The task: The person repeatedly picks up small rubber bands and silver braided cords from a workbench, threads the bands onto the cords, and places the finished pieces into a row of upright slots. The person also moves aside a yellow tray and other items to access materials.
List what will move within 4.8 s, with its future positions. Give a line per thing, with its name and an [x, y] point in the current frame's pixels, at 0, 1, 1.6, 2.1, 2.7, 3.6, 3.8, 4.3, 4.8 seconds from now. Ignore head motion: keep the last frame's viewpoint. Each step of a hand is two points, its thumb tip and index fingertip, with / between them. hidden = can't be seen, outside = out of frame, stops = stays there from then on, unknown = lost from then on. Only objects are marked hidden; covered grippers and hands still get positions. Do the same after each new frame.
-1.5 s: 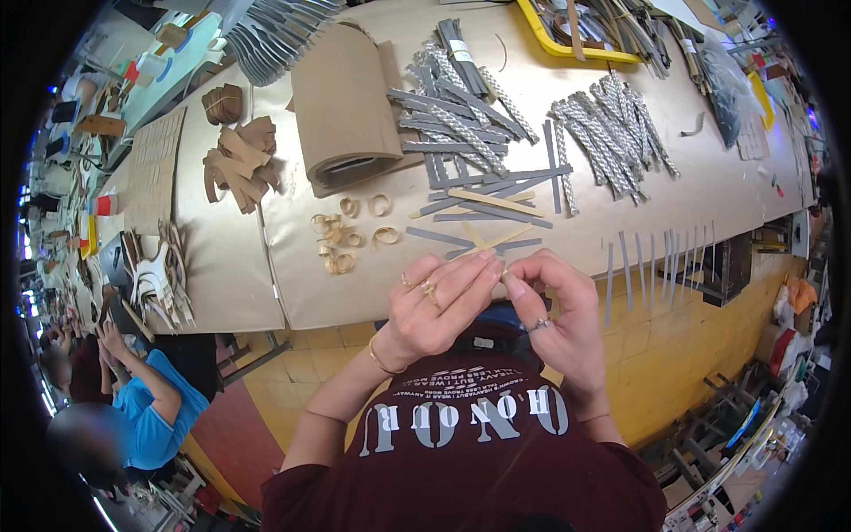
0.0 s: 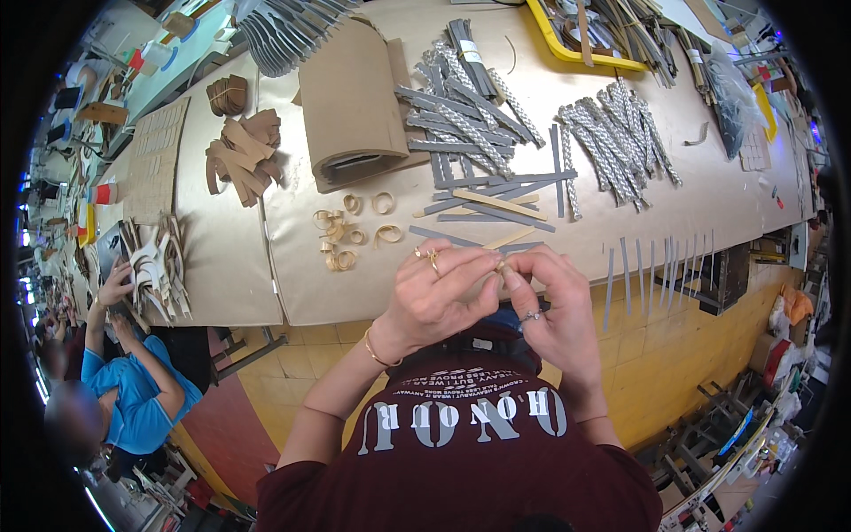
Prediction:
gray adhesive strip: [501, 267] [500, 263] [483, 316] [607, 278] [609, 274] [600, 287] stops
tan backing paper: hidden [481, 256] [440, 266] [312, 226] [322, 230] hidden hidden hidden hidden
left hand: [489, 275]/[495, 259] [474, 261]/[479, 250] [411, 241]/[429, 246] [287, 223]/[302, 224] [304, 229]/[315, 230] [485, 284]/[489, 240] [489, 291]/[493, 244] [486, 289]/[488, 248] [482, 286]/[485, 252]
right hand: [508, 276]/[508, 270] [492, 305]/[500, 285] [506, 352]/[517, 338] [593, 270]/[594, 259] [598, 258]/[606, 260] [524, 251]/[532, 243] [520, 224]/[528, 210] [520, 225]/[521, 207] [523, 240]/[524, 230]

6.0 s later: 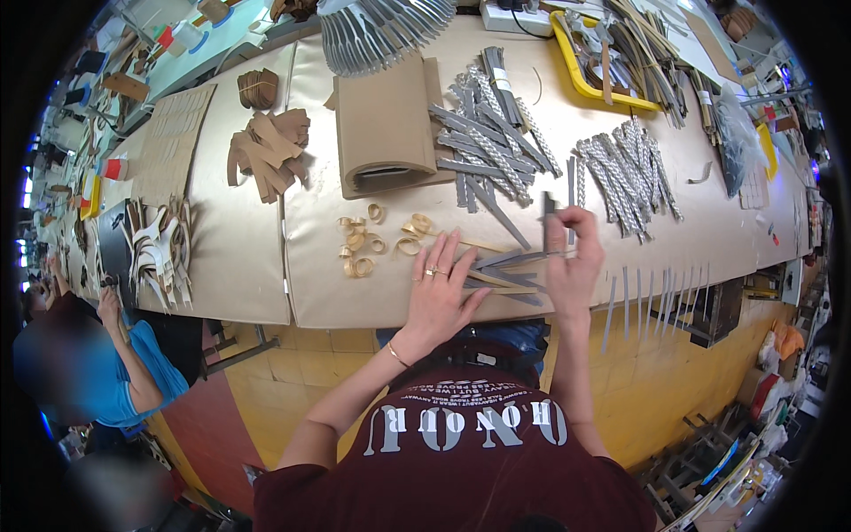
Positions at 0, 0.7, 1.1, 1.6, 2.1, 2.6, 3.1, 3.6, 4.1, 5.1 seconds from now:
gray adhesive strip: hidden hidden hidden hidden hidden [512, 215] [510, 234] [507, 261] [521, 297] [503, 284]
left hand: [482, 289]/[472, 250] [372, 246]/[359, 217] [428, 266]/[430, 238] [421, 257]/[425, 229] [393, 254]/[378, 221] [472, 288]/[480, 260] [457, 265]/[452, 236] [477, 268]/[491, 242] [493, 291]/[511, 266] [490, 302]/[512, 263]
right hand: [549, 223]/[554, 218] [600, 304]/[620, 295] [594, 286]/[602, 285] [597, 283]/[602, 272] [529, 270]/[526, 255] [509, 230]/[517, 213] [523, 248]/[523, 245] [531, 256]/[539, 246] [515, 310]/[511, 298] [509, 293]/[507, 283]

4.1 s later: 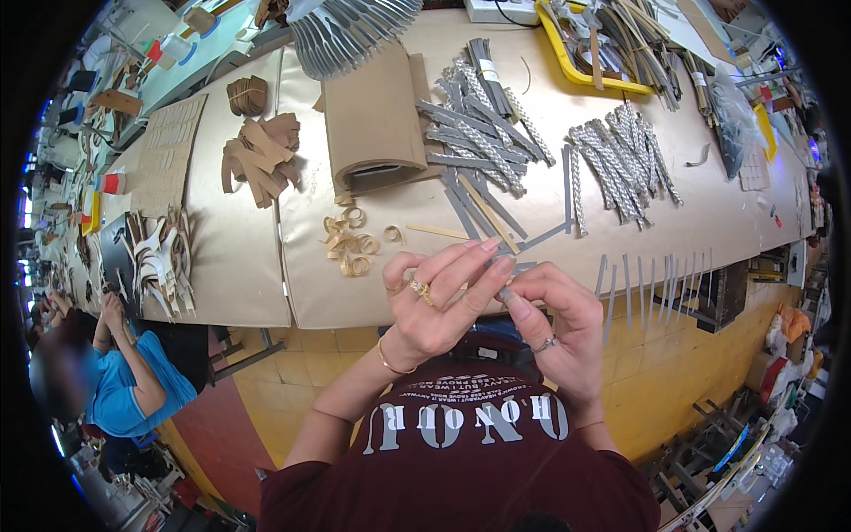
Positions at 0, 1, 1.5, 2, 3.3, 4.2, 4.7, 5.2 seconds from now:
gray adhesive strip: [505, 290] [488, 278] [215, 247] [335, 220] [712, 276] stops
tan backing paper: hidden [492, 277] [434, 257] [400, 223] [433, 194] stops
left hand: [486, 285]/[502, 259] [484, 296]/[504, 256] [162, 289]/[171, 262] [361, 307]/[367, 279] [458, 305]/[472, 285] [458, 293]/[469, 274] [460, 288]/[472, 272] [454, 269]/[449, 240]
right hand: [508, 304]/[504, 291] [502, 286]/[499, 276] [452, 270]/[452, 265] [388, 249]/[411, 246] [705, 276]/[697, 288] [697, 225]/[711, 215] [519, 231]/[528, 222] [521, 248]/[532, 246]

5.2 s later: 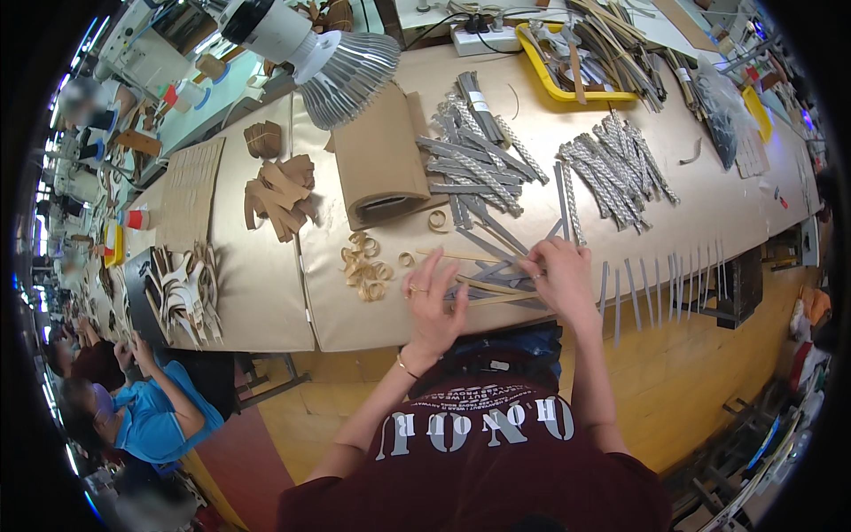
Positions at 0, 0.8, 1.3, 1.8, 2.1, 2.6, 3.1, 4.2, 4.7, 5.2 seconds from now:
gray adhesive strip: [503, 239] [479, 254] [502, 250] [511, 253] [511, 250] [477, 245] [206, 259] [701, 266] [714, 264] [719, 263]
tan backing paper: hidden hidden hidden hidden hidden [491, 255] [404, 249] [402, 260] stops
left hand: [463, 289]/[456, 262] [454, 258]/[453, 237] [479, 257]/[484, 234] [495, 269]/[506, 243] [498, 268]/[507, 240] [459, 249]/[468, 234] [196, 312]/[199, 290] [475, 330]/[482, 305] [471, 323]/[471, 295] [480, 323]/[484, 300]
right hand: [525, 264]/[535, 262] [505, 288]/[509, 286] [514, 274]/[516, 263] [516, 269]/[516, 256] [518, 262]/[520, 256] [509, 266]/[509, 261] [402, 269]/[409, 262] [684, 263]/[677, 278] [710, 248]/[706, 266] [709, 251]/[718, 274]

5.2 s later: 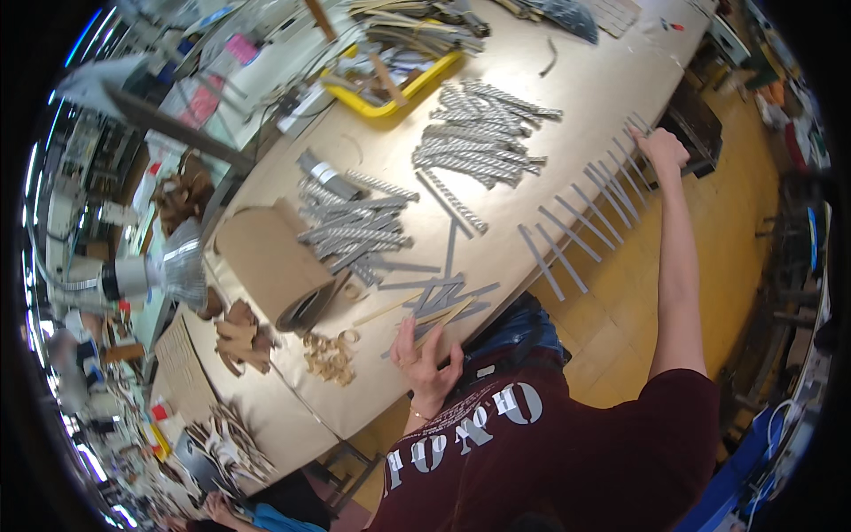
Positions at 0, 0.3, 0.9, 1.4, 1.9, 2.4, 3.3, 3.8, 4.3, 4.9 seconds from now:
gray adhesive strip: hidden hidden hidden hidden hidden [405, 304] [377, 302] [393, 308] [408, 332] [402, 340]
left hand: [451, 345]/[438, 327] [455, 339]/[442, 327] [450, 334]/[439, 320] [409, 317]/[396, 299] [390, 303]/[373, 284] [364, 300]/[356, 295] [387, 328]/[366, 317] [406, 333]/[394, 320] [404, 340]/[393, 320] [379, 337]/[376, 319]
right hand: [631, 129]/[657, 142] [585, 156]/[597, 158] [433, 281]/[437, 263] [451, 266]/[453, 264] [455, 257]/[456, 256] [447, 289]/[451, 287] [416, 288]/[422, 280] [415, 334]/[413, 328] [410, 330]/[404, 323] [395, 338]/[391, 330]

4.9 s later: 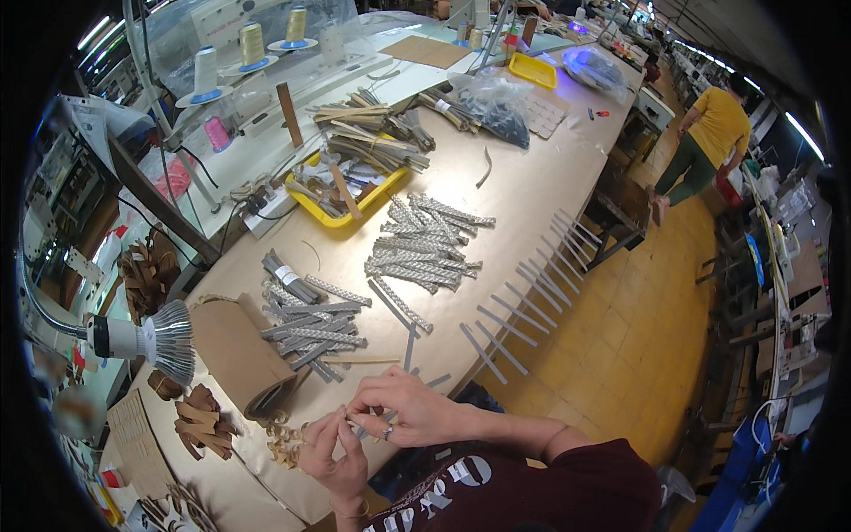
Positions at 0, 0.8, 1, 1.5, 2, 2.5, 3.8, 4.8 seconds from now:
gray adhesive strip: [366, 426] [364, 421] [370, 417] [371, 404] [370, 397] [370, 399] [369, 399] [538, 271]
tan backing paper: hidden hidden hidden [362, 401] [360, 395] [361, 397] [334, 400] [294, 398]
left hand: [343, 425]/[341, 408] [350, 423]/[346, 402] [353, 419]/[352, 401] [360, 414]/[352, 395] [359, 409]/[350, 390] [358, 409]/[350, 393] [326, 403]/[338, 396] [279, 410]/[286, 405]
right hand: [360, 423]/[355, 417] [365, 413]/[362, 409] [375, 409]/[370, 405] [372, 401]/[371, 400] [371, 397]/[368, 395] [371, 402]/[367, 396] [388, 404]/[368, 388] [542, 269]/[531, 269]

